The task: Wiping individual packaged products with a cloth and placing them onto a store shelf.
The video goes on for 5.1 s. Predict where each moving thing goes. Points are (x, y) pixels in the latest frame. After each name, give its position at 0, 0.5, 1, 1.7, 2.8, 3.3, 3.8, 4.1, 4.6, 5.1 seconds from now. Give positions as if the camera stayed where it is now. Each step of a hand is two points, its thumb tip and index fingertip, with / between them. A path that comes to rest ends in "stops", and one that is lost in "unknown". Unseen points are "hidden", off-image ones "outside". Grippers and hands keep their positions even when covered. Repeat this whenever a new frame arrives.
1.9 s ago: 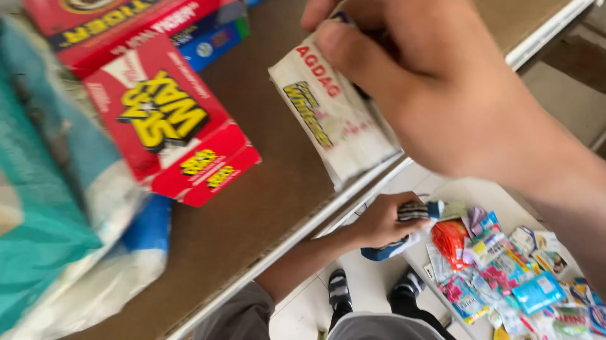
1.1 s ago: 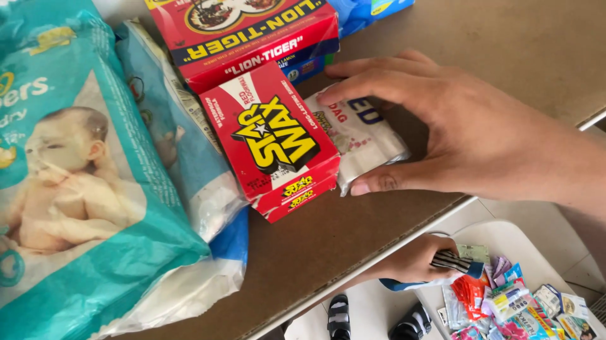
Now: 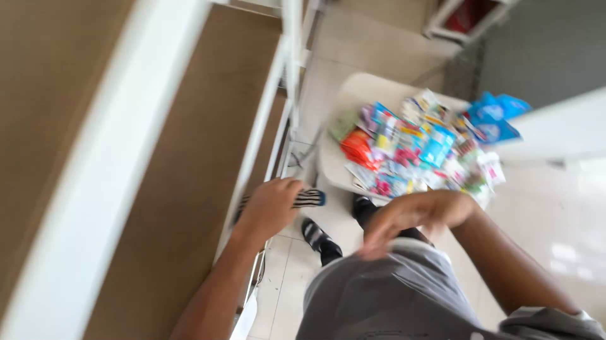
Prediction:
white Speed detergent bar: (385, 135) (385, 135) (385, 135) (377, 119) (401, 136) (398, 180) (391, 153) (391, 166) (379, 142) (391, 152)
blue and white striped cloth: (301, 198) (352, 234) (362, 230) (361, 230) (324, 203) (378, 167) (361, 176) (355, 176) (361, 165) (366, 163)
left hand: (298, 208)/(302, 188) (357, 241)/(347, 238) (364, 230)/(362, 231) (364, 229)/(357, 230) (319, 185)/(321, 189) (384, 184)/(382, 136) (381, 208)/(385, 159) (370, 200)/(371, 153) (378, 192)/(374, 141) (383, 191)/(378, 141)
right hand: (376, 210)/(359, 180) (412, 188)/(408, 171) (371, 142)/(379, 118) (362, 154)/(363, 121) (405, 171)/(380, 149) (382, 209)/(359, 171) (394, 203)/(363, 175) (392, 203)/(370, 167) (390, 195)/(367, 158) (398, 198)/(372, 159)

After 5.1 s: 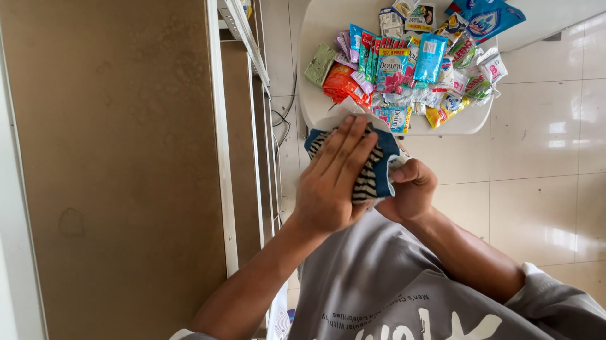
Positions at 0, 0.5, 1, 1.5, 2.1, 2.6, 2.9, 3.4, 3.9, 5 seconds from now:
white Speed detergent bar: (383, 151) (386, 165) hidden hidden (385, 155) (364, 143) (362, 138) (364, 137) (353, 126) (367, 133)
blue and white striped cloth: (358, 162) (356, 160) (358, 176) (361, 179) (337, 157) (340, 163) (357, 179) (328, 156) (364, 182) (344, 172)
left hand: (381, 191)/(369, 133) (368, 179)/(363, 133) (377, 191)/(390, 164) (370, 187)/(374, 152) (365, 184)/(358, 144) (366, 185)/(368, 161) (377, 202)/(381, 175) (358, 179)/(349, 153) (388, 207)/(393, 170) (370, 208)/(372, 162)
right hand: (400, 175)/(368, 134) (415, 145)/(366, 131) (436, 150)/(365, 100) (427, 150)/(371, 98) (411, 124)/(348, 122) (401, 125)/(349, 120) (403, 120)/(348, 113) (407, 119)/(355, 107) (411, 121)/(351, 126) (422, 116)/(355, 107)

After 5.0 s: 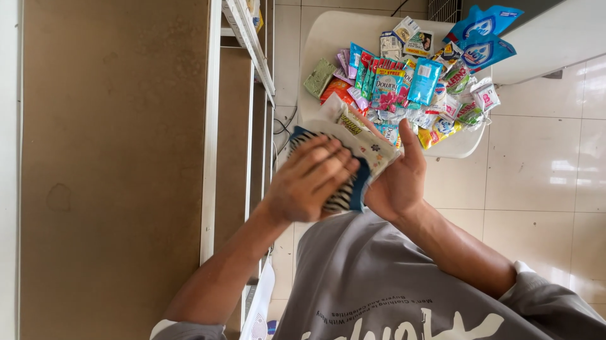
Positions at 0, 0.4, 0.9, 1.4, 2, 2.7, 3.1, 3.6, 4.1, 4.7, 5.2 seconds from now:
white Speed detergent bar: (358, 137) (347, 122) (356, 177) (351, 184) (346, 178) (345, 169) (350, 163) (358, 154) (365, 144) (351, 122) (364, 149)
blue and white striped cloth: (333, 172) (349, 171) (329, 142) (325, 149) (323, 153) (317, 154) (352, 166) (320, 137) (307, 144) (356, 169) (330, 150)
left hand: (357, 207)/(361, 163) (363, 195)/(379, 158) (360, 170)/(354, 116) (361, 170)/(351, 135) (352, 158)/(338, 146) (336, 156)/(334, 137) (365, 193)/(386, 172) (337, 153)/(342, 123) (311, 147)/(320, 119) (381, 210)/(390, 162) (361, 184)/(356, 138)
right hand: (409, 122)/(347, 112) (409, 123)/(345, 125) (402, 139)/(332, 134) (404, 135)/(328, 141) (390, 129)/(336, 118) (353, 153)/(337, 158) (375, 149)/(356, 155) (374, 147)/(356, 133) (380, 153)/(365, 135) (421, 128)/(356, 127) (410, 134)/(352, 128)

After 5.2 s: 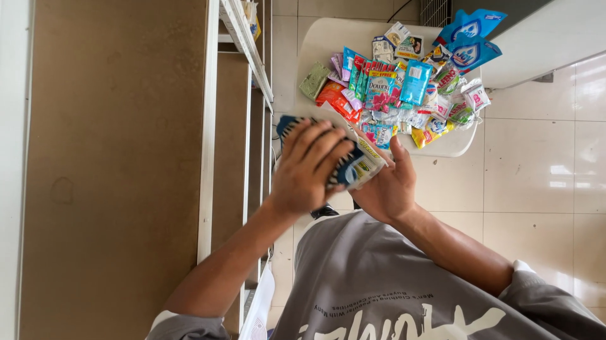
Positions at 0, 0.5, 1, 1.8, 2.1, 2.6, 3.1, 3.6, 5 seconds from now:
blue and white striped cloth: (322, 153) (331, 159) (329, 158) (339, 170) (337, 170) (324, 159) (318, 153) (342, 172) (328, 160)
left hand: (353, 185)/(348, 141) (362, 190)/(354, 157) (363, 195)/(354, 154) (363, 193)/(367, 168) (360, 195)/(365, 171) (360, 193)/(355, 157) (352, 179)/(343, 151) (375, 199)/(378, 158) (349, 174)/(339, 127)
right hand: (399, 136)/(344, 132) (392, 140)/(342, 133) (390, 143)/(346, 131) (385, 141)/(344, 131) (385, 137)/(347, 127) (399, 137)/(352, 128) (401, 134)/(347, 130) (394, 145)/(351, 139) (363, 170)/(345, 135)

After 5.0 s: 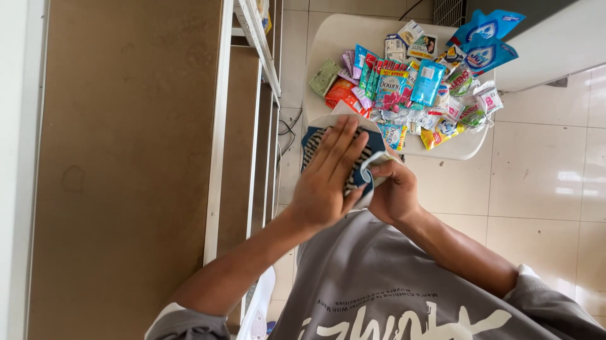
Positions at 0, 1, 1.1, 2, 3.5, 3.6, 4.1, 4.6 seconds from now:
white Speed detergent bar: (377, 161) (372, 148) (372, 144) (348, 127) (390, 143) (390, 156) (372, 151) (389, 151)
blue and white striped cloth: (343, 159) (270, 115) (265, 114) (357, 179) (352, 158) (348, 152) (302, 119) (352, 149)
left hand: (363, 174)/(358, 127) (294, 106)/(290, 116) (284, 105)/(280, 106) (376, 192)/(397, 169) (375, 190)/(394, 149) (373, 175)/(371, 123) (310, 119)/(317, 108) (367, 173)/(366, 120)
right hand: (376, 171)/(360, 133) (384, 179)/(366, 132) (380, 174)/(367, 127) (366, 175)/(362, 133) (422, 135)/(372, 116) (415, 139)/(371, 121) (387, 174)/(370, 130) (396, 179)/(377, 125)

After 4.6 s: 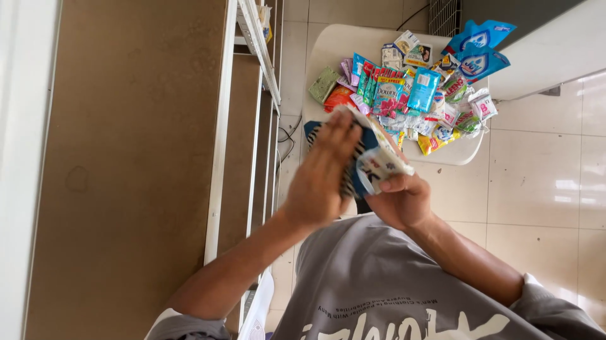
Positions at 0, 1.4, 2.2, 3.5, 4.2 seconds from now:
white Speed detergent bar: (379, 156) (367, 164) (374, 193) outside outside
blue and white striped cloth: (343, 153) (313, 167) (343, 214) (282, 301) (204, 301)
left hand: (358, 176)/(355, 125) (311, 140)/(312, 161) (359, 176)/(357, 163) (263, 284)/(265, 271) (205, 297)/(208, 279)
right hand: (387, 182)/(366, 131) (387, 201)/(361, 133) (391, 199)/(394, 143) outside/(92, 296) outside

